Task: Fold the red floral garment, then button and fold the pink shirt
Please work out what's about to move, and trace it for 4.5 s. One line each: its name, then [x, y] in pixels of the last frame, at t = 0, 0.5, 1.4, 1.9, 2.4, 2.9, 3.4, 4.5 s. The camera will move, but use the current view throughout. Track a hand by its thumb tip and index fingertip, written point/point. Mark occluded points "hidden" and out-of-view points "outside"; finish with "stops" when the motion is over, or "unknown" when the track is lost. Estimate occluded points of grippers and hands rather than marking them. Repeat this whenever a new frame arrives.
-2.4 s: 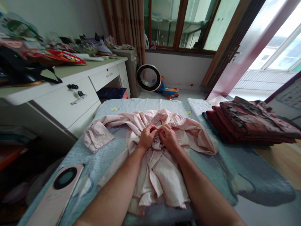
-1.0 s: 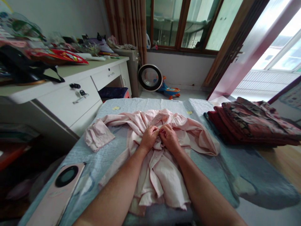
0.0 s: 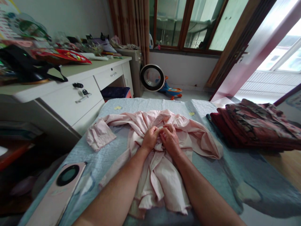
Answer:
left hand: [160, 129]/[159, 133] [158, 128]/[159, 132] [161, 130]/[159, 134] [151, 125]/[149, 128] [141, 124]/[140, 121] [152, 127]/[153, 129] [146, 129]/[147, 120] [144, 125]/[147, 118]
right hand: [161, 134]/[158, 132] [160, 132]/[157, 132] [175, 129]/[175, 121] [180, 129]/[177, 127] [181, 126]/[179, 128] [177, 130]/[175, 124] [182, 128]/[179, 126] [174, 129]/[172, 126]

